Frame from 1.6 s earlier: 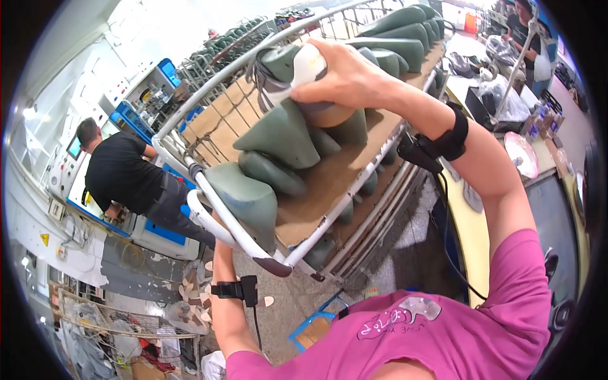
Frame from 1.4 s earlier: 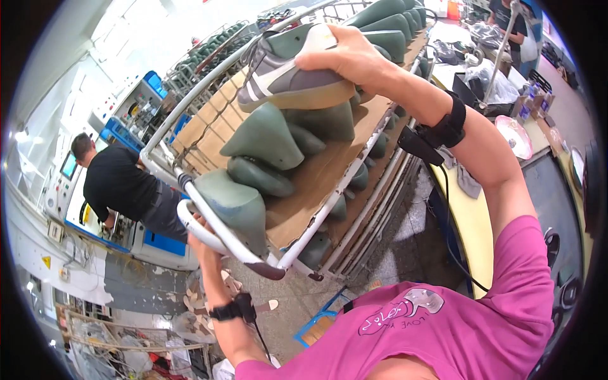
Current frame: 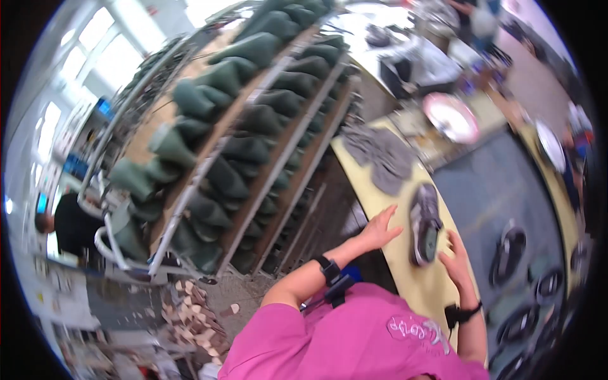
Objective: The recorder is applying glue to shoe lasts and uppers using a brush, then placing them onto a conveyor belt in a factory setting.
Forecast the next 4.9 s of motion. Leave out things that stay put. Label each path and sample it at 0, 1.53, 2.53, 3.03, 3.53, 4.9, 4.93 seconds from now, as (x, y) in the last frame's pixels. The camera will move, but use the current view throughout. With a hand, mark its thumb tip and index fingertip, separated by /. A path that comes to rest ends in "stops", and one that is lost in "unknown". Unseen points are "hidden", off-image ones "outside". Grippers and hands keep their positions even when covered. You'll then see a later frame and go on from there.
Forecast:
green shoe last: hidden hidden (211, 145) (473, 233) (480, 248) (490, 230) (490, 232)
left hand: (399, 229)/(393, 205) (318, 207)/(320, 201) (348, 203)/(350, 198) (400, 206)/(401, 205) (426, 232)/(423, 203) (397, 251)/(416, 230) (397, 251)/(416, 230)
right hand: (440, 250)/(448, 226) (409, 113)/(399, 92) (280, 107)/(273, 94) (482, 252)/(491, 244) (471, 275)/(475, 271) (490, 224)/(496, 235) (490, 227)/(497, 236)

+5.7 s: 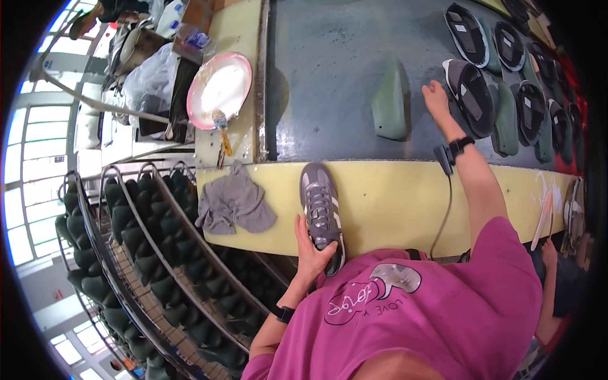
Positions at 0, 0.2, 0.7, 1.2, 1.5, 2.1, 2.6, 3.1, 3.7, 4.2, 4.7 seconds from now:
gray sneaker with white stripes: (321, 217) (322, 211) (326, 150) (346, 74) (349, 40) (351, 37) (340, 26) (365, 29) stops
yellow-handled glue brush: (222, 132) (222, 132) (222, 132) (222, 132) (222, 132) (222, 132) (222, 132) (231, 130) (330, 105) (435, 54) (435, 46)
left hand: (332, 245)/(307, 217) (338, 253)/(315, 227) (335, 188)/(320, 162) (350, 106)/(338, 91) (351, 67)/(339, 54) (331, 153)/(320, 130) (337, 159)/(326, 150) (323, 174)/(312, 159) (296, 190)/(285, 176) (282, 199)/(271, 183) (284, 200)/(272, 183)
right hand: (423, 86)/(431, 81) (363, 164)/(362, 156) (334, 143)/(338, 123) (356, 72)/(354, 66) (358, 35)/(350, 35) (344, 65)/(363, 46) (339, 43)/(349, 29) (246, 140)/(232, 137) (332, 116)/(333, 110) (432, 53)/(431, 54) (442, 40)/(437, 45)

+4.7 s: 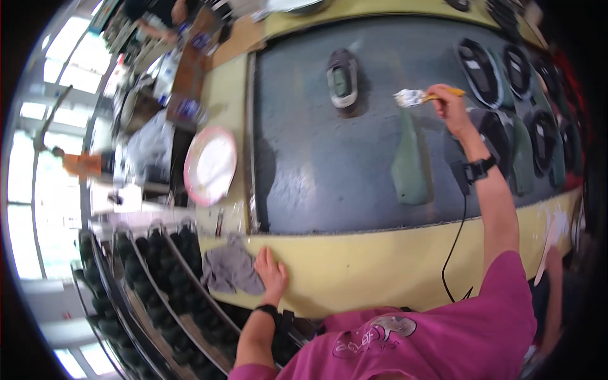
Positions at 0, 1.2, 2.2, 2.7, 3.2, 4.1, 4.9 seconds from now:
green shoe last: hidden outside outside outside outside (300, 304) (313, 264)
green shoe last: hidden (136, 349) (132, 353) (130, 350) (130, 348) (379, 273) (410, 259)
yellow-handled glue brush: (427, 96) (204, 225) hidden hidden (209, 229) stops
left hand: (280, 264)/(268, 249) (220, 275)/(202, 270) outside outside outside (317, 308)/(279, 306) (331, 292)/(304, 287)
right hand: (434, 87)/(430, 93) (220, 235)/(204, 227) (139, 347)/(134, 346) (139, 346)/(130, 337) (139, 348)/(130, 342) (391, 279)/(380, 275) (398, 272)/(401, 266)

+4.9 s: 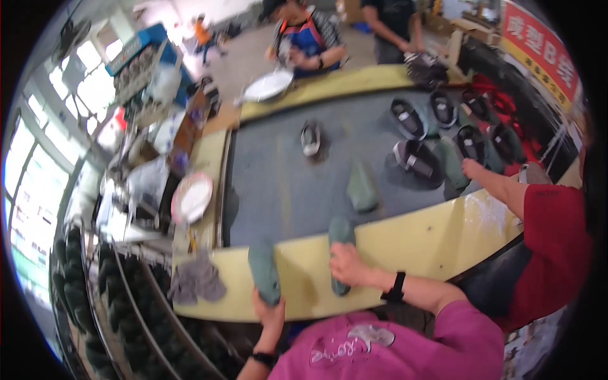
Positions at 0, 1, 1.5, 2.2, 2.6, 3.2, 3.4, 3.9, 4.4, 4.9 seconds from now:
green shoe last: (264, 274) hidden hidden hidden hidden hidden hidden hidden (332, 234) (332, 234)
green shoe last: (341, 255) hidden hidden hidden hidden hidden hidden hidden (349, 271) (349, 271)
green shoe last: hidden hidden hidden outside (183, 378) (241, 365) (244, 368) (257, 364) (259, 370) (247, 323)
green shoe last: hidden outside outside outside outside outside outside hidden (120, 326) (275, 266)
left hand: (280, 296)/(256, 287) (201, 301)/(210, 279) (214, 359)/(212, 350) outside (172, 372)/(165, 369) (219, 363)/(222, 357) (224, 366)/(229, 357) (238, 361)/(244, 350) (245, 364)/(250, 356) (233, 312)/(239, 304)
right hand: (333, 268)/(336, 264) (194, 295)/(182, 281) outside (132, 379)/(124, 368) (210, 350)/(187, 361) unknown

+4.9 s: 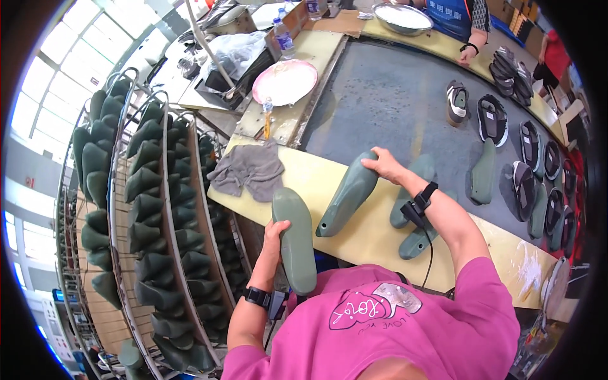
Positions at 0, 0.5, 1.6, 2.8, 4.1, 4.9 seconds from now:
green shoe last: (295, 239) (294, 198) (304, 187) (335, 127) (354, 106) (363, 93)
yellow-handled glue brush: (267, 118) (267, 118) (358, 150) (410, 189) (402, 198) (401, 206)
left hand: (287, 223)/(294, 215) (286, 177)/(296, 174) (308, 178)/(320, 166) (341, 119)/(333, 107) (358, 167)/(359, 150) (362, 124)/(349, 98)
right hand: (363, 159)/(365, 155) (325, 136)/(312, 124) (355, 153)/(350, 156) (402, 207)/(403, 195) (390, 215)/(393, 202) (387, 227)/(391, 214)

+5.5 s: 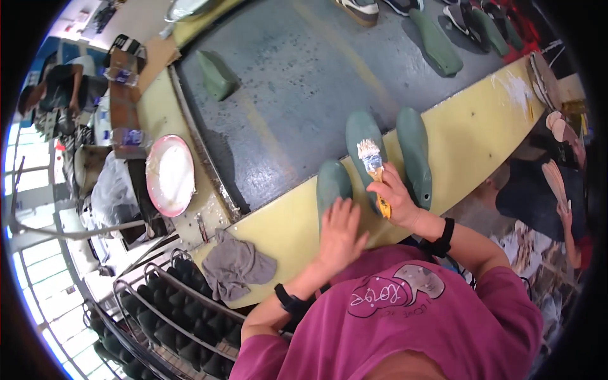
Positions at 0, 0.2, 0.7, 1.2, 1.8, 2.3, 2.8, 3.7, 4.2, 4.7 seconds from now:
green shoe last: (333, 195) (327, 197) (321, 221) (296, 213) (264, 131) (273, 129) stops
yellow-handled glue brush: (375, 177) (374, 189) (387, 162) (370, 166) (365, 184) (360, 179) (361, 176) (368, 169) (384, 176) (414, 172)
left hand: (365, 234)/(356, 206) (338, 228)/(323, 201) (323, 226)/(318, 201) (297, 216)/(302, 194) (270, 129)/(244, 124) (299, 230)/(280, 222) (304, 233)/(285, 223) (314, 230)/(294, 220) (292, 217)/(273, 211) (238, 79)/(222, 84)
right hand: (377, 197)/(371, 187) (379, 208)/(372, 200) (388, 167)/(383, 165) (368, 172)/(368, 172) (371, 201)/(365, 195) (365, 194)/(360, 190) (366, 190)/(360, 186) (375, 182)/(367, 182) (386, 194)/(384, 189) (412, 193)/(410, 184)

